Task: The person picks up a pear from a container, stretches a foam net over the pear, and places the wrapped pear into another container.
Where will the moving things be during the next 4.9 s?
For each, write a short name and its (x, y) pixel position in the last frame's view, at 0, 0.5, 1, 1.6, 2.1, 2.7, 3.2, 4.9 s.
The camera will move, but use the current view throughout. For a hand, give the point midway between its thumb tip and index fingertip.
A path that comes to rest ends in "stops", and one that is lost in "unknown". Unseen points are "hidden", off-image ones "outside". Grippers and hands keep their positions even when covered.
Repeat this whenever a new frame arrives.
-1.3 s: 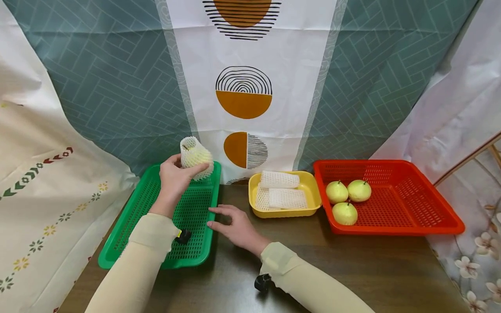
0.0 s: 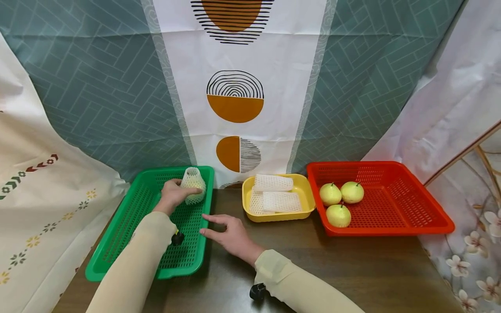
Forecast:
left hand: (188, 186) (190, 189) (191, 190) (188, 186) (180, 172) (200, 164) (225, 187) (321, 215)
right hand: (200, 223) (200, 223) (200, 223) (200, 223) (204, 215) (230, 203) (243, 213) (347, 171)

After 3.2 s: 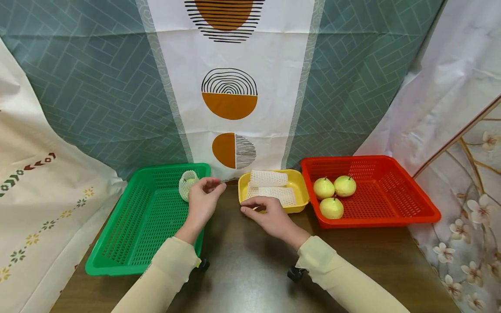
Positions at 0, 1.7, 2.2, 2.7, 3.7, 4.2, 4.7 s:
left hand: (220, 182) (314, 207) (317, 211) stops
right hand: (239, 207) (339, 166) (339, 175) unknown

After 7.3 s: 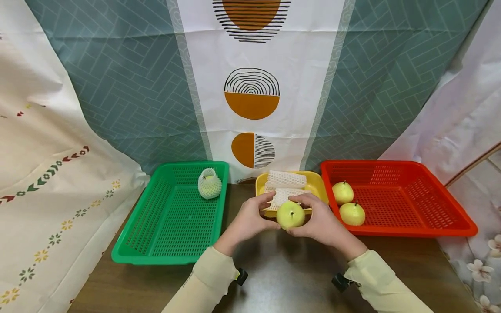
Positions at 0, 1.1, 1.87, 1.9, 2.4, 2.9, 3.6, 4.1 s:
yellow-green pear: (290, 216) (287, 231) stops
left hand: (278, 208) (283, 234) (281, 238) (281, 238) (282, 239) (281, 239) (274, 192) (263, 186)
right hand: (285, 215) (283, 233) (282, 234) (282, 234) (282, 233) (282, 231) (291, 202) (294, 190)

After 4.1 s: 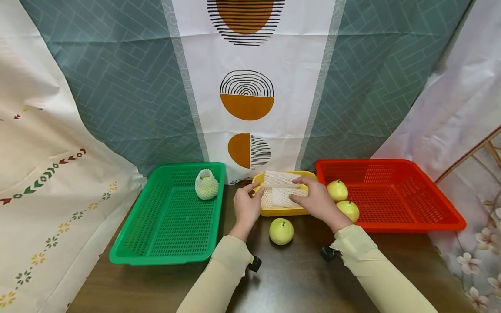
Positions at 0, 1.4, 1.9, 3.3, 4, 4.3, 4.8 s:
white foam net sleeve: (287, 197) (285, 197) (284, 197) (285, 198) (287, 186) (284, 184) (271, 183)
left hand: (259, 186) (256, 196) (256, 196) (257, 196) (257, 196) (257, 196) (262, 182)
right hand: (289, 189) (285, 199) (290, 200) (294, 198) (298, 184) (293, 183) (278, 186)

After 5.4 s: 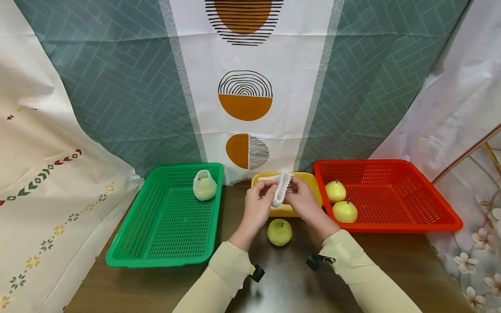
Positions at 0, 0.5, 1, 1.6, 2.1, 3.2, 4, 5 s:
white foam net sleeve: (281, 190) (276, 202) (279, 206) (272, 198) (277, 204) (279, 221) stops
left hand: (275, 185) (273, 184) (274, 186) (265, 191) (264, 204) (268, 218) (269, 218) (282, 234)
right hand: (277, 185) (275, 188) (280, 191) (282, 188) (285, 200) (289, 221) (287, 220) (279, 228)

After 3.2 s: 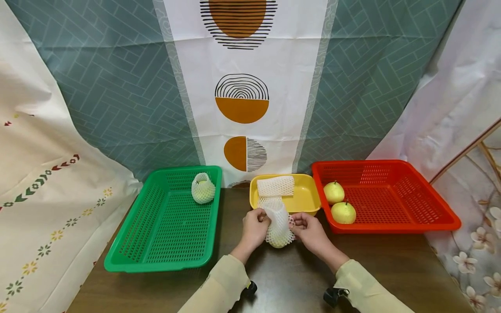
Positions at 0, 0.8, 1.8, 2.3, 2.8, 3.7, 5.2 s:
yellow-green pear: (279, 235) (279, 235) (279, 234) (280, 234) (279, 235) (280, 233) (279, 205)
white foam net sleeve: (278, 223) (279, 224) (278, 225) (279, 227) (277, 227) (279, 228) (279, 200)
left hand: (266, 220) (267, 220) (281, 236) (276, 239) (278, 235) (279, 236) (274, 204)
right hand: (287, 223) (285, 222) (277, 230) (280, 235) (278, 230) (279, 232) (286, 203)

